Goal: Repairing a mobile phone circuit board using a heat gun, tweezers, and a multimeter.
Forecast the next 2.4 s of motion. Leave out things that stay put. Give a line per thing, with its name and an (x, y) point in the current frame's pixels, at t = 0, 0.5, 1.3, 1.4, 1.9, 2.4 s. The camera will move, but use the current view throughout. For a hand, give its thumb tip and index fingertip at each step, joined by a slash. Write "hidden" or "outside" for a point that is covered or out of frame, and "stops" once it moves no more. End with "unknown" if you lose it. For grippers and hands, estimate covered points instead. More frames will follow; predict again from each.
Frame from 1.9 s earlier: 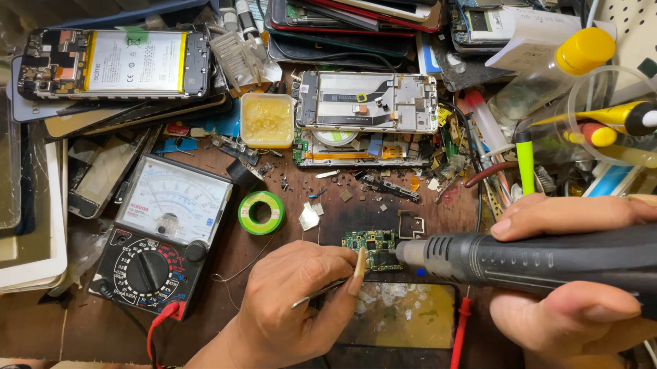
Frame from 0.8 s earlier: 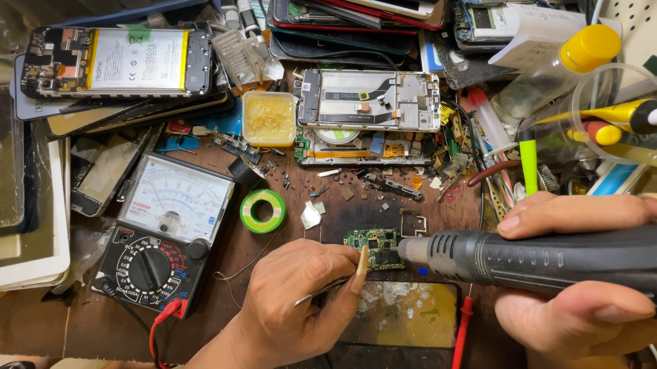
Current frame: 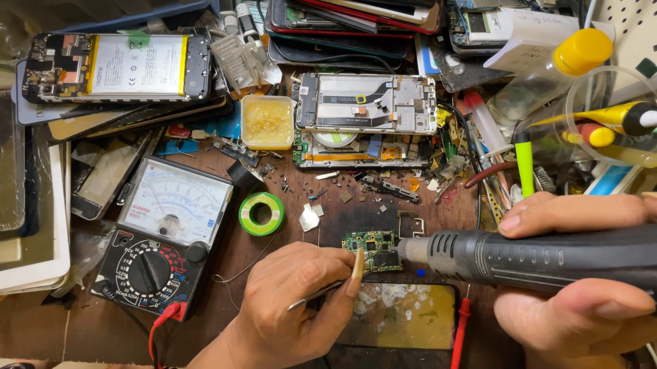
black heat gun: (534, 261) (534, 262) (549, 262) (548, 264) (570, 259) (604, 263)
metal tweezers: (330, 288) (327, 289) (328, 291) (331, 289) (306, 270) (303, 265)
left hand: (356, 275)/(352, 269) (353, 276)/(352, 271) (357, 278)/(353, 274) (358, 278)/(357, 271) (324, 261)/(320, 258) (320, 256)/(316, 252)
right hand: (633, 298)/(533, 241) (620, 303)/(532, 237) (634, 291)/(530, 235) (626, 294)/(540, 243) (631, 278)/(522, 242) outside/(613, 236)

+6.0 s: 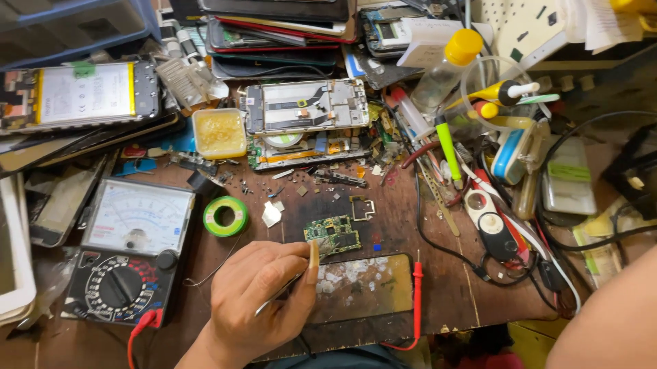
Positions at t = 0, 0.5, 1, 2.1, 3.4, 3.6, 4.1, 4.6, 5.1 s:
metal tweezers: (287, 284) (287, 287) (281, 288) (284, 286) (285, 285) (278, 291) (233, 283) (288, 277) (341, 255)
left hand: (314, 265)/(306, 269) (309, 266)/(302, 268) (307, 265)/(299, 266) (310, 266)/(302, 265) (311, 262)/(304, 265) (307, 266)/(300, 262) (243, 279)/(244, 273) (304, 282)/(316, 268) (368, 291)/(373, 283)

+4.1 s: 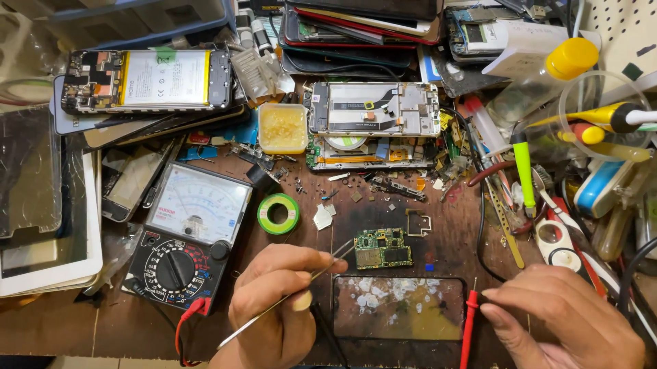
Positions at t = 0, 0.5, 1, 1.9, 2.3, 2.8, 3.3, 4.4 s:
metal tweezers: (287, 295) (342, 296) (399, 280) (493, 254) stops
red multimeter probe: (469, 323) (469, 323) (469, 323) (469, 323) (468, 345) (485, 361) (482, 272) (449, 268)
black multimeter probe: (323, 325) (323, 325) (323, 325) (323, 325) (311, 329) (316, 346) (315, 278) (337, 264)
left hand: (297, 292)/(298, 285) (358, 303)/(372, 291) (424, 323)/(429, 314) (291, 357)/(334, 334) (299, 367)/(315, 344) (322, 360)/(323, 353) (327, 276)/(335, 259) (342, 269)/(354, 261)
right hand: (483, 301)/(489, 292) (512, 313)/(522, 293) (455, 368)/(442, 351) (519, 280)/(520, 284) (491, 337)/(457, 319) (497, 361)/(477, 336) (452, 265)/(448, 244) (424, 254)/(417, 246)

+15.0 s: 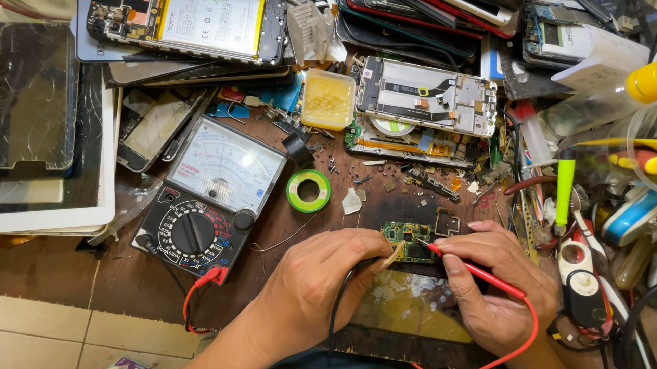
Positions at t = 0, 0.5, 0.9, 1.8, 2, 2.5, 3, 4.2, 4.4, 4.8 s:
red multimeter probe: (476, 271) (473, 270) (472, 270) (475, 270) (475, 270) (475, 270) (475, 270) (490, 272) stops
right hand: (450, 251)/(443, 251) (446, 250)/(440, 250) (446, 251)/(440, 250) (449, 249)/(442, 250) (449, 249)/(442, 250) (449, 249)/(443, 249) (450, 249)/(443, 250) (467, 251)/(455, 251) stops

